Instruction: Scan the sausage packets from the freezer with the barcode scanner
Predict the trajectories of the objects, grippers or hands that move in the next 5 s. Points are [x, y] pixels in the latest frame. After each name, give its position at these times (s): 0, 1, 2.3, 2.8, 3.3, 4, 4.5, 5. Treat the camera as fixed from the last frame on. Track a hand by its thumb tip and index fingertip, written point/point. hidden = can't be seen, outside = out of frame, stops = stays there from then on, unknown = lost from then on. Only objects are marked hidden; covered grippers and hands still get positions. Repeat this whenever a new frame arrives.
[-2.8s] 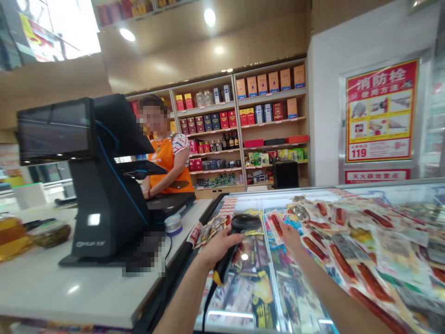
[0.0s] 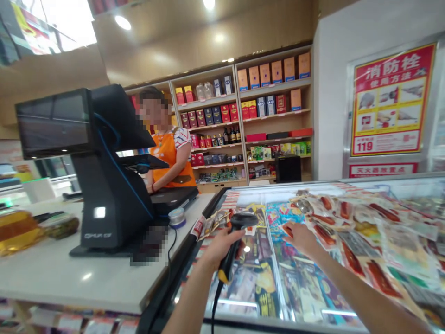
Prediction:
black and yellow barcode scanner: [234, 237] [225, 230] [231, 233] [243, 236] [199, 242] [226, 233] [224, 238] [221, 246]
red sausage packet: [288, 230] [271, 217] [278, 215] [278, 212] [266, 214] [250, 216] stops
left hand: [244, 231]/[242, 238] [234, 222]/[233, 229] [240, 228]/[239, 236] [251, 230]/[250, 240] [208, 232]/[206, 242] [234, 226]/[232, 233] [233, 231]/[232, 237] [228, 237]/[228, 240]
right hand: [286, 236]/[284, 231] [267, 218]/[269, 209] [287, 212]/[285, 212] [289, 210]/[290, 209] unknown

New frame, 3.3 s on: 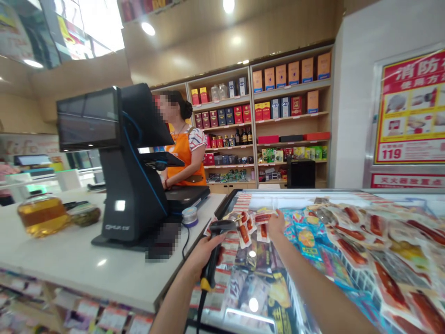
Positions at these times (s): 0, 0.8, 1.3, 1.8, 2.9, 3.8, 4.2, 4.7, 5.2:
black and yellow barcode scanner: [216, 243] [244, 237] [243, 242] [240, 251] [254, 238] [207, 239] [222, 237] [251, 239] [252, 239]
red sausage packet: [286, 220] [267, 221] stops
white-backed sausage packet: hidden hidden hidden [306, 261] [293, 233] [255, 220] stops
red sausage packet: hidden hidden hidden hidden hidden hidden hidden [340, 229] [299, 218]
left hand: [225, 234]/[223, 244] [254, 230]/[250, 238] [253, 236]/[250, 242] [248, 242]/[246, 245] [265, 231]/[264, 239] [215, 229]/[216, 240] [230, 231]/[229, 241] [258, 232]/[256, 240] [261, 233]/[259, 239]

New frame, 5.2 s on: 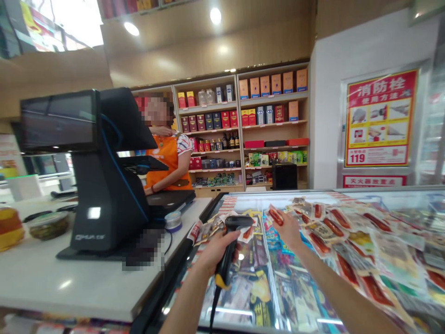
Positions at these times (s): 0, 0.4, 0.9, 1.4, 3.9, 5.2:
black and yellow barcode scanner: [231, 238] [231, 239] [236, 234] [208, 232] [238, 248] [175, 256]
clear sausage packet: hidden hidden hidden hidden [269, 222] [238, 224]
left hand: [238, 231]/[237, 238] [240, 233]/[238, 242] [245, 230]/[243, 242] [218, 224]/[215, 234] [247, 243]/[247, 253] [187, 245]/[185, 254]
right hand: [276, 221]/[274, 211] [273, 220]/[274, 212] [275, 221]/[276, 212] [267, 220]/[269, 213] [281, 215]/[265, 212] [238, 214]/[235, 215]

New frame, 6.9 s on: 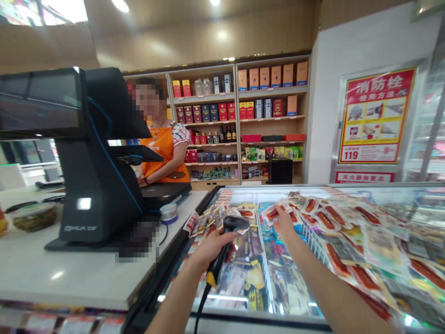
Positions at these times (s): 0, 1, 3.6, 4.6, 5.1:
black and yellow barcode scanner: [227, 239] [236, 234] [246, 231] [184, 243] [222, 234]
red sausage packet: [274, 213] [274, 209] [279, 214] [227, 239] [227, 239]
left hand: [236, 233]/[233, 242] [243, 224]/[245, 236] [256, 227]/[253, 239] [196, 234]/[195, 244] [231, 229]/[229, 239]
right hand: [274, 205]/[277, 206] [275, 203]/[277, 201] [286, 213]/[290, 213] [242, 220]/[240, 222] [282, 212]/[285, 213]

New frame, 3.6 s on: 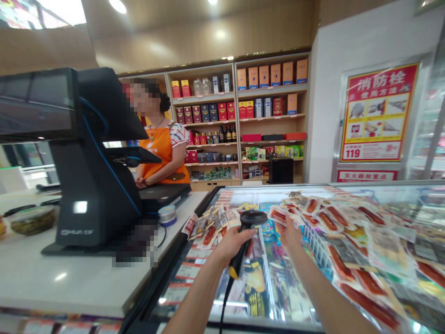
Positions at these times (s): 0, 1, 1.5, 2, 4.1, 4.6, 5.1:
black and yellow barcode scanner: [245, 234] [180, 247] [220, 237] [234, 241] [194, 239] [172, 253] [201, 245]
red sausage packet: [280, 216] [225, 246] stops
dark printed snack packet: hidden hidden [280, 211] [281, 206] hidden [222, 219] hidden
left hand: [255, 230]/[252, 242] [193, 238]/[192, 248] [229, 232]/[228, 242] [244, 237]/[242, 245] [205, 229]/[203, 240] [184, 242]/[184, 251] unknown
right hand: [287, 214]/[291, 214] [241, 221]/[239, 224] [283, 213]/[286, 214] [281, 213]/[283, 212] unknown

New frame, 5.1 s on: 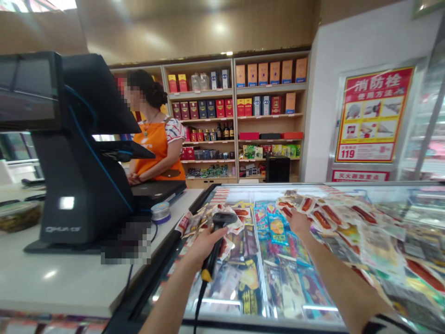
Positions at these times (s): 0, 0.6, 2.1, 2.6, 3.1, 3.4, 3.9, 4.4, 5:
black and yellow barcode scanner: [195, 244] [234, 233] [156, 256] [192, 253] [233, 244] [244, 244] [241, 246] [234, 247] [240, 240]
red sausage packet: [286, 212] [274, 211] hidden hidden hidden hidden hidden hidden hidden
red sausage packet: [333, 264] [333, 264] [333, 264] [333, 264] [333, 264] [315, 253] [298, 243] [275, 221] [282, 219]
right hand: [288, 215]/[290, 213] [280, 217]/[274, 206] unknown

